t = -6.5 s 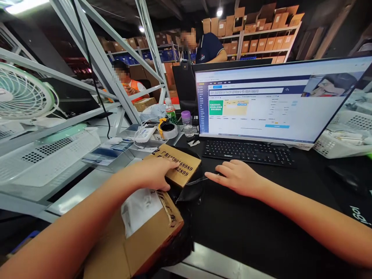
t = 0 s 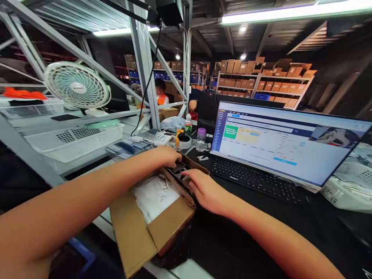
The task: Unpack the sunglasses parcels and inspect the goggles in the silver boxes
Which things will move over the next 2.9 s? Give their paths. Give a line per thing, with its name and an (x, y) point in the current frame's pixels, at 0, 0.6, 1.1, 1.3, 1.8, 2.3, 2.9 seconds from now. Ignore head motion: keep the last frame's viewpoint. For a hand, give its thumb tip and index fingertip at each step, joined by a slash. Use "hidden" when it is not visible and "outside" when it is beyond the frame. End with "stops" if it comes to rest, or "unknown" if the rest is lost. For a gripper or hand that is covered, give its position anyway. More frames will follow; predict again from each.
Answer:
narrow cardboard parcel with printed numbers: (189, 170) (189, 177) (188, 172) (188, 171) (188, 173) (189, 166) (196, 167)
silver goggles box: hidden (187, 173) (184, 170) (183, 170) (182, 169) (194, 148) hidden
left hand: (174, 169)/(179, 163) (174, 156)/(168, 156) (171, 192)/(184, 183) (174, 185)/(180, 186) (175, 185)/(175, 185) (152, 129)/(160, 122) (171, 161)/(188, 151)
right hand: (192, 182)/(181, 176) (215, 188)/(210, 190) (189, 183)/(189, 167) (188, 187)/(190, 165) (187, 185)/(186, 167) (191, 165)/(195, 148) (204, 160)/(208, 150)

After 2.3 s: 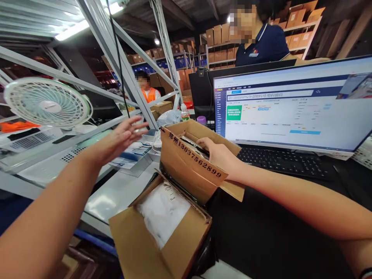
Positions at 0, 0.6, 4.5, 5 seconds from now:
wide cardboard parcel with black wrap: (163, 229) (163, 229) (184, 217) (169, 237)
narrow cardboard parcel with printed numbers: (195, 164) (204, 163) (173, 170) (173, 170)
frosted pouch with white contents: (163, 211) (163, 211) (264, 230) (270, 250)
silver goggles box: (195, 146) hidden (301, 213) (301, 213)
silver goggles box: hidden hidden (180, 214) (163, 214)
left hand: (139, 136)/(149, 123) (173, 165)/(190, 147) (161, 190)/(165, 177) outside/(107, 237)
right hand: (196, 165)/(196, 144) (210, 157)/(212, 143) (251, 209)/(251, 216) (170, 227)/(169, 220)

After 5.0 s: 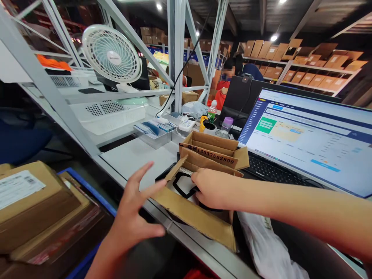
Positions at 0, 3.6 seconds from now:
wide cardboard parcel with black wrap: (198, 201) (214, 200)
narrow cardboard parcel with printed numbers: (212, 151) (221, 152)
silver goggles box: (185, 184) (362, 251)
left hand: (161, 222)/(162, 179) (186, 214)/(176, 169)
right hand: (201, 194)/(197, 189) (247, 184)/(235, 150)

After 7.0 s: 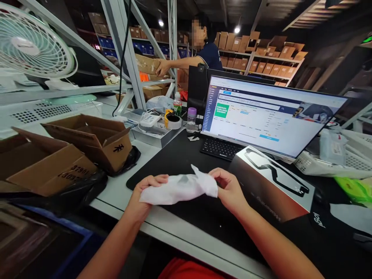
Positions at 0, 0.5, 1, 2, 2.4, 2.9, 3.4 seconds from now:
frosted pouch with white contents: (179, 188) (175, 198) (191, 191) (177, 179) (181, 170) (178, 177) hidden
left hand: (166, 188)/(160, 187) (156, 223)/(157, 229) (157, 225)/(158, 224) (167, 184)/(169, 185) (170, 185)/(174, 185) (182, 196)/(178, 186) unknown
right hand: (206, 185)/(211, 180) (206, 183)/(206, 183) (229, 164)/(223, 167) (192, 168)/(198, 156) (196, 170)/(196, 167) (198, 170)/(198, 171) (193, 177)/(197, 168)

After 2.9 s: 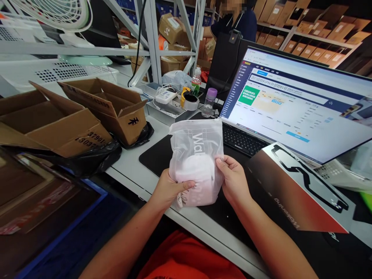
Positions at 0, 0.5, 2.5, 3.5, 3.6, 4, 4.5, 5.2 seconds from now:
frosted pouch with white contents: (196, 163) hidden (169, 150) stops
silver goggles box: hidden hidden hidden hidden hidden (278, 188) (270, 184) (258, 191)
silver goggles box: (302, 188) (302, 188) (303, 180) (213, 144) (207, 142) (204, 131) (205, 134) (205, 134)
right hand: (217, 159)/(216, 160) (208, 164)/(212, 155) (296, 193)/(297, 153) unknown

